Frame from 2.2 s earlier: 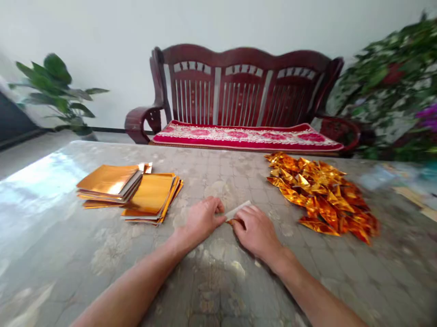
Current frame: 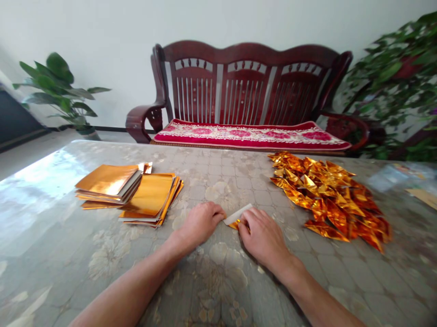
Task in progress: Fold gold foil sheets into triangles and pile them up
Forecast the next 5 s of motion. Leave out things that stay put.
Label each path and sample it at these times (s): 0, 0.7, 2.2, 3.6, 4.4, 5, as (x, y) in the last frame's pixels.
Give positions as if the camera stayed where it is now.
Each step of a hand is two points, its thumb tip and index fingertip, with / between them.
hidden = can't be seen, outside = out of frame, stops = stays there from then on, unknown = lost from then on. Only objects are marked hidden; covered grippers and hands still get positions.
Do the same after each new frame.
gold foil sheet: (235, 219) (237, 218) (245, 219) (249, 224) (249, 224) (246, 228)
left hand: (223, 214)/(225, 220) (227, 223)/(225, 227) (237, 232)/(235, 232) (240, 239)/(251, 233) (244, 239)/(250, 232) (245, 236)/(251, 224)
right hand: (243, 221)/(245, 227) (244, 221)/(246, 228) (258, 215)/(261, 215) (259, 212)/(258, 217) (252, 214)/(255, 217) (251, 213)/(250, 215)

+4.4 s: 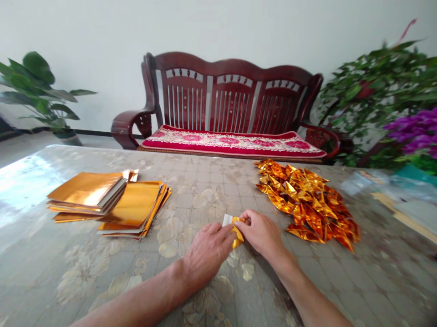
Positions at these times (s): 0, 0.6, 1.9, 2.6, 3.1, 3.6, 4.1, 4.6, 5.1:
gold foil sheet: (235, 231) (233, 235) (232, 237) (231, 237) (231, 238) (231, 239) (232, 237) stops
left hand: (231, 246)/(236, 239) (231, 243)/(237, 231) (230, 243)/(234, 230) (231, 244)/(234, 229) (230, 244)/(233, 230) (230, 245)/(232, 231) (231, 244)/(231, 218) stops
right hand: (238, 221)/(241, 223) (238, 219)/(236, 222) (238, 225)/(232, 224) (236, 225)/(230, 222) (236, 224)/(229, 222) (236, 225)/(229, 223) (237, 225)/(230, 225) (243, 227)/(242, 229) (242, 228)/(237, 229)

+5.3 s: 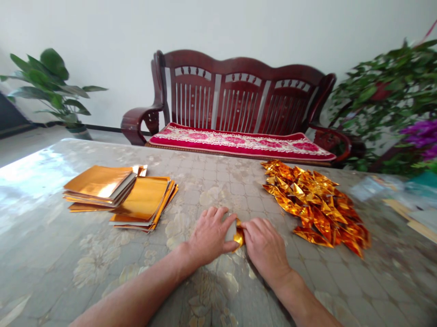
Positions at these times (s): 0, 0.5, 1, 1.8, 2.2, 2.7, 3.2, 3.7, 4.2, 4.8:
left hand: (237, 242)/(236, 216) (237, 242)/(236, 216) (237, 242)/(237, 216) (235, 242)/(239, 222) (235, 244)/(236, 231) (236, 242)/(234, 232) (235, 241)/(234, 236) (235, 242)/(235, 240) (239, 242)/(236, 239) (238, 243)/(243, 233)
right hand: (246, 227)/(242, 229) (244, 227)/(242, 234) (245, 229)/(242, 235) (246, 231)/(240, 234) (249, 228)/(239, 228) (246, 225)/(236, 219) (242, 225)/(234, 222) (240, 223)/(233, 220) (239, 224)/(238, 210) (250, 219)/(243, 211)

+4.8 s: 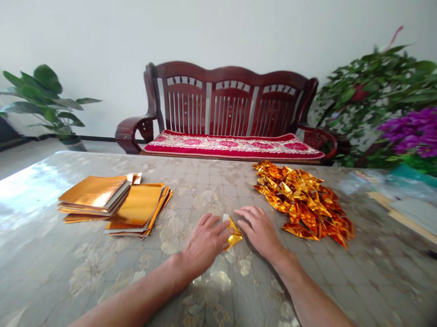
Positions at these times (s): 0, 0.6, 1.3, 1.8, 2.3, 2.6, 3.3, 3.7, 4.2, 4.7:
gold foil sheet: (232, 233) (232, 235) (233, 237) (235, 239) (236, 240) (234, 238) (233, 240) (235, 242) (233, 246) (235, 230)
left hand: (229, 242)/(235, 232) (226, 238)/(221, 220) (227, 240)/(222, 228) (229, 238)/(224, 226) (227, 233)/(224, 233) (226, 229)/(224, 231) (222, 248)/(224, 246) (230, 240)/(225, 236) (229, 244)/(227, 240) (229, 229)/(231, 230)
right hand: (241, 219)/(234, 211) (236, 225)/(219, 211) (237, 227)/(233, 228) (242, 229)/(245, 232) (243, 231)/(237, 218) (241, 230)/(240, 232) (241, 235)/(246, 236) (245, 239)/(244, 236) (244, 248)/(247, 245) (241, 236)/(247, 239)

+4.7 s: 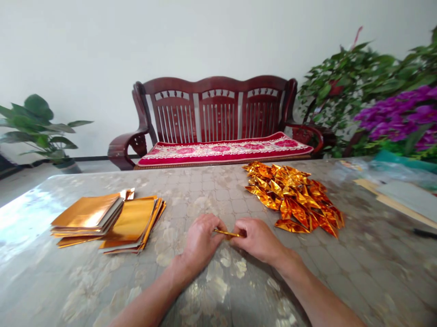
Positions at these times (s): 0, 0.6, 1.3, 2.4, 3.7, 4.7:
left hand: (222, 233)/(224, 234) (220, 232)/(223, 233) (217, 228)/(220, 231) (217, 220)/(214, 228) (221, 229)/(222, 233) (219, 230)/(221, 232)
right hand: (234, 239)/(240, 241) (235, 229)/(239, 238) (228, 231)/(227, 236) (230, 226)/(224, 220) (235, 221)/(226, 224) (234, 224)/(232, 232)

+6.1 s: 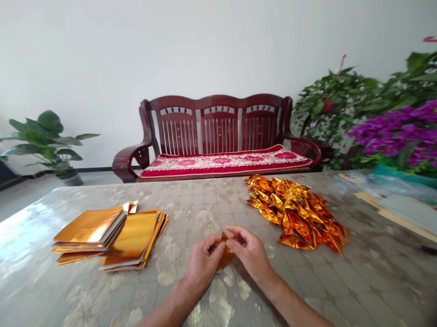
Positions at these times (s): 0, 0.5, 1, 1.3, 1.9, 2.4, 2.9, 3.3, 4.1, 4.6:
gold foil sheet: (226, 251) (224, 256) (226, 260) (237, 240) (237, 240) (226, 242) stops
left hand: (225, 242)/(229, 245) (223, 240)/(225, 248) (228, 243)/(228, 252) (221, 233)/(226, 229) (226, 249)/(226, 247) (211, 239)/(215, 239) (211, 239)/(216, 240) (212, 239)/(215, 242) (215, 240)/(222, 240) (215, 242)/(220, 247)
right hand: (228, 239)/(227, 229) (230, 245)/(224, 243) (230, 240)/(230, 246) (244, 223)/(245, 230) (244, 223)/(245, 229) (240, 236)/(235, 239) (241, 238)/(232, 239) (242, 238)/(230, 239) (244, 241)/(229, 241) (243, 243)/(231, 246)

